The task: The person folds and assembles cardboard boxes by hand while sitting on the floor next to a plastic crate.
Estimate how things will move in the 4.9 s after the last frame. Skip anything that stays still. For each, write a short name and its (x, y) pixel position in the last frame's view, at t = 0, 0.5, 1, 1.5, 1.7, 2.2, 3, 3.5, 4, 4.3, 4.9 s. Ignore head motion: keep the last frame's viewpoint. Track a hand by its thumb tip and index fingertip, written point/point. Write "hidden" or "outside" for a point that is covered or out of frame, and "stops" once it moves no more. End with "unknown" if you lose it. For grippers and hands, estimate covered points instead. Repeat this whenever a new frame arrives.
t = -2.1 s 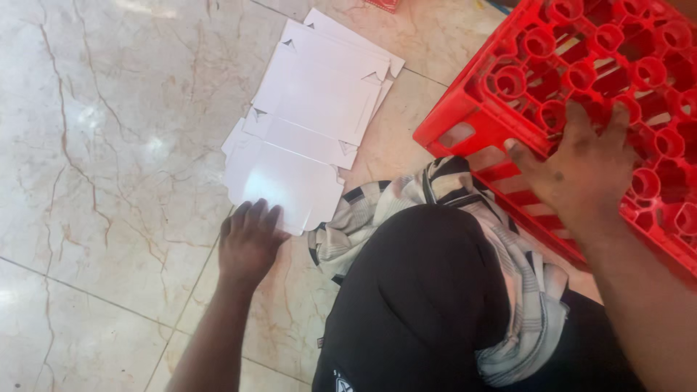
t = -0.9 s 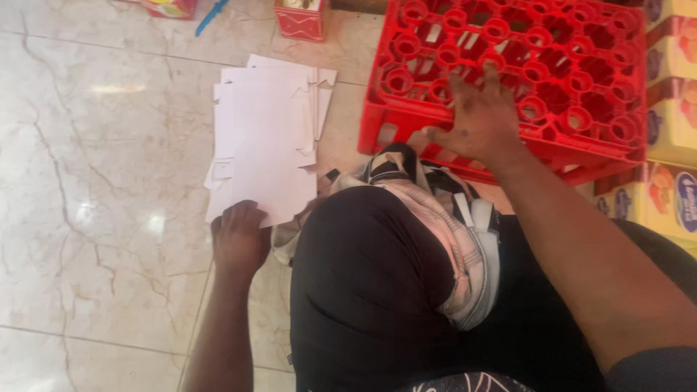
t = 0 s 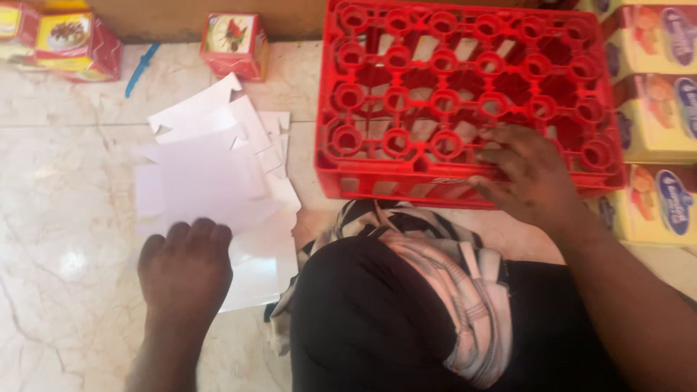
flat cardboard box blank, white with a yellow and maroon printed side: (202, 180) (159, 126) (477, 56) (499, 54) (496, 47) (497, 44) (494, 45) (495, 46) (494, 43) (493, 43) (506, 38)
left hand: (217, 239)/(222, 245) (184, 212)/(177, 218) (502, 172)/(499, 155) (476, 164)/(463, 146) (471, 156)/(452, 150) (464, 141)/(459, 136) (473, 184)/(468, 145) (461, 185)/(445, 152) (508, 204)/(491, 138) (476, 196)/(448, 135) (494, 191)/(474, 137)
right hand: (474, 180)/(483, 155) (470, 189)/(486, 151) (539, 157)/(545, 136) (517, 166)/(524, 135) (518, 161)/(521, 138) (507, 142)/(522, 132) (486, 191)/(495, 148) (503, 185)/(518, 142) (493, 200)/(500, 145) (491, 188)/(503, 142) (488, 186)/(498, 141)

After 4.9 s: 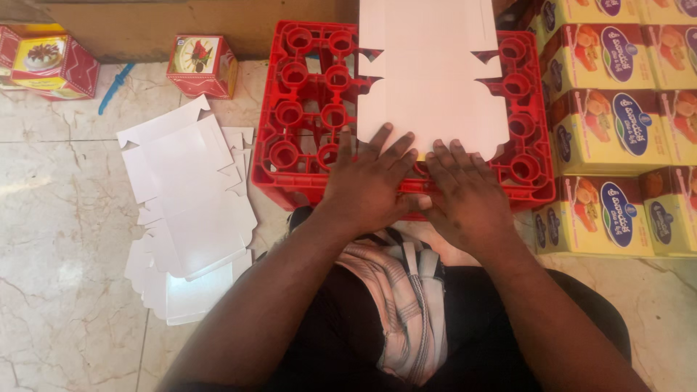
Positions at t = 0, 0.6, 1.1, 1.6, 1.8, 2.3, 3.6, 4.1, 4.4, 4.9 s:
flat cardboard box blank, white with a yellow and maroon printed side: (429, 60) (428, 62) (416, 62) (421, 60) (418, 60) (414, 60) (323, 119) (318, 135) (317, 137) (341, 132)
left hand: (426, 204)/(411, 152) (387, 183)/(368, 152) (429, 206)/(418, 149) (398, 189)/(387, 152) (393, 186)/(378, 155) (371, 175)/(360, 136) (388, 181)/(383, 178) (400, 159)/(399, 142) (390, 155)/(385, 127) (387, 163)/(388, 135)
right hand: (425, 200)/(432, 156) (425, 198)/(445, 151) (432, 202)/(431, 154) (442, 185)/(457, 149) (445, 186)/(461, 147) (448, 183)/(475, 135) (458, 183)/(459, 163) (403, 208)/(415, 160) (388, 216)/(401, 164) (382, 229)/(413, 166)

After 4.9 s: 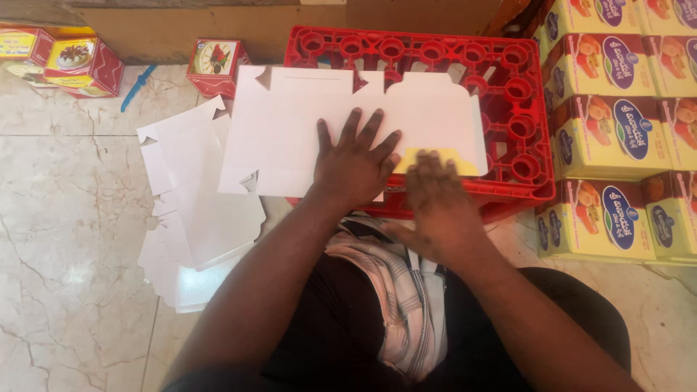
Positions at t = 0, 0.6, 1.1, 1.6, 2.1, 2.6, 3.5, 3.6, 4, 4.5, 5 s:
flat cardboard box blank, white with a yellow and maroon printed side: (348, 131) (354, 131) (355, 131) (365, 131) (370, 130) (370, 129) (378, 129) (387, 123) (394, 125) (390, 127) (411, 127)
left hand: (392, 161)/(394, 134) (393, 156)/(395, 131) (395, 160)/(397, 133) (404, 167)/(408, 132) (394, 197)/(389, 178) (392, 166)/(387, 133) (418, 202)/(400, 160) (426, 215)/(406, 160) (428, 204)/(418, 155) (397, 187)/(391, 165) (409, 209)/(409, 161)
right hand: (387, 223)/(417, 163) (423, 201)/(447, 152) (393, 216)/(408, 159) (398, 214)/(415, 161) (404, 208)/(419, 160) (406, 206)/(420, 159) (410, 200)/(426, 159) (418, 203)/(433, 157) (432, 199)/(442, 157) (434, 199)/(442, 156) (416, 206)/(427, 154)

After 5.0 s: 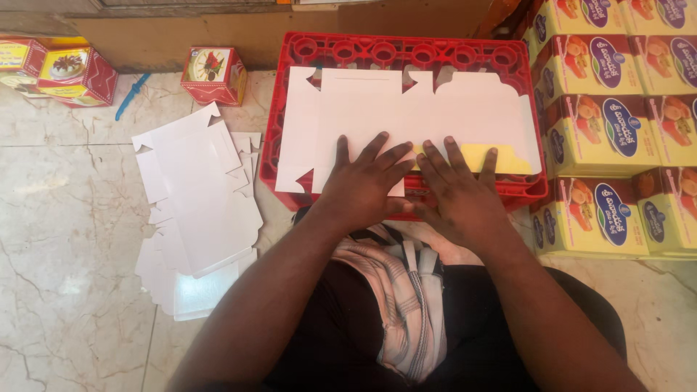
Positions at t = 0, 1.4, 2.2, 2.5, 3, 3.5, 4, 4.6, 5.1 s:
flat cardboard box blank, white with a yellow and maroon printed side: (407, 128) (415, 119) (422, 118) (427, 120) (445, 108) (435, 117) (445, 114) (460, 112) (459, 113)
left hand: (407, 211)/(407, 162) (445, 211)/(422, 147) (410, 224)/(405, 158) (398, 209)/(379, 157) (392, 196)/(392, 154) (394, 200)/(404, 163) (378, 198)/(372, 163) (351, 165)/(363, 151) (364, 165)/(350, 158)
right hand: (414, 208)/(424, 155) (427, 202)/(429, 153) (404, 207)/(408, 159) (412, 193)/(417, 159) (393, 196)/(419, 163) (386, 217)/(400, 166) (398, 207)/(419, 158) (414, 196)/(426, 160) (415, 197)/(425, 162)

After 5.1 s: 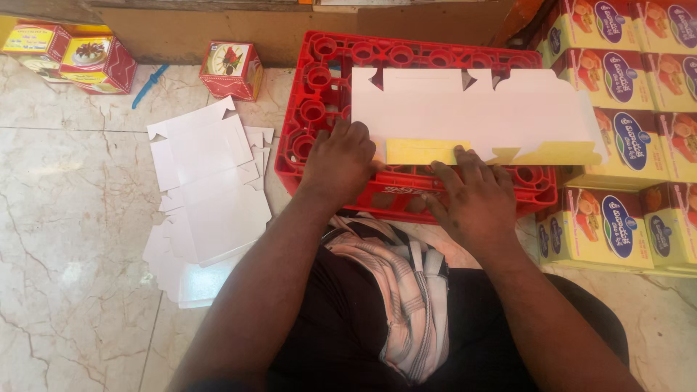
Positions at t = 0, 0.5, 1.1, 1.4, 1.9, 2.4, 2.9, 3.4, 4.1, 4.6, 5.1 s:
flat cardboard box blank, white with a yellow and maroon printed side: (475, 118) (459, 118) (462, 115) (440, 121) (439, 122) (396, 116) (353, 118) (343, 121) (335, 128) (337, 127) (349, 123)
left hand: (378, 164)/(364, 156) (390, 189)/(383, 183) (397, 186)/(394, 184) (438, 229)/(412, 212) (388, 181)/(380, 157) (398, 177)/(388, 168) (402, 204)/(398, 181) (413, 196)/(402, 172) (406, 182)/(400, 179) (413, 179)/(405, 174) (412, 180)/(410, 173)
right hand: (426, 198)/(438, 164) (431, 197)/(452, 161) (433, 194)/(456, 159) (437, 196)/(453, 157) (441, 193)/(443, 168) (385, 242)/(388, 218) (443, 190)/(453, 164) (444, 183)/(443, 171) (424, 199)/(432, 158) (433, 197)/(445, 148) (442, 185)/(472, 136)

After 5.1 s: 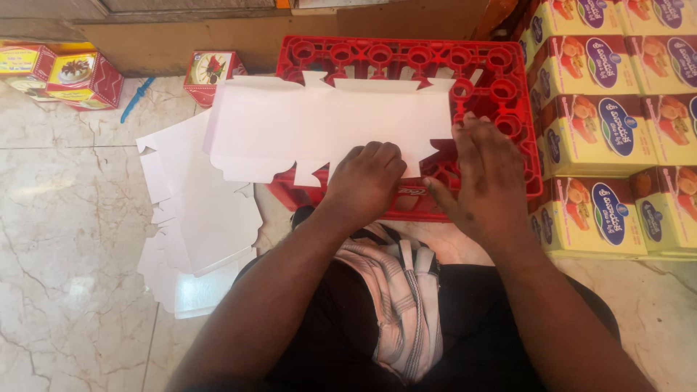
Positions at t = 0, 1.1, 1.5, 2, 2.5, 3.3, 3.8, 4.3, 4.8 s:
flat cardboard box blank, white with a yellow and maroon printed side: (332, 126) (364, 110) (356, 135) (358, 136) (355, 138) (428, 107) (438, 107) (435, 114) (411, 119)
left hand: (399, 179)/(397, 173) (390, 180)/(383, 164) (400, 156)/(397, 149) (408, 161)/(402, 125) (361, 162)/(348, 127) (383, 159)/(369, 156) (422, 206)/(406, 184) (426, 211)/(404, 190) (402, 198)/(403, 157)
right hand: (430, 183)/(455, 132) (438, 169)/(442, 161) (442, 162)/(447, 152) (395, 207)/(418, 155) (396, 208)/(419, 156) (410, 198)/(437, 134) (426, 200)/(447, 136) (434, 176)/(453, 141) (421, 181)/(434, 151)

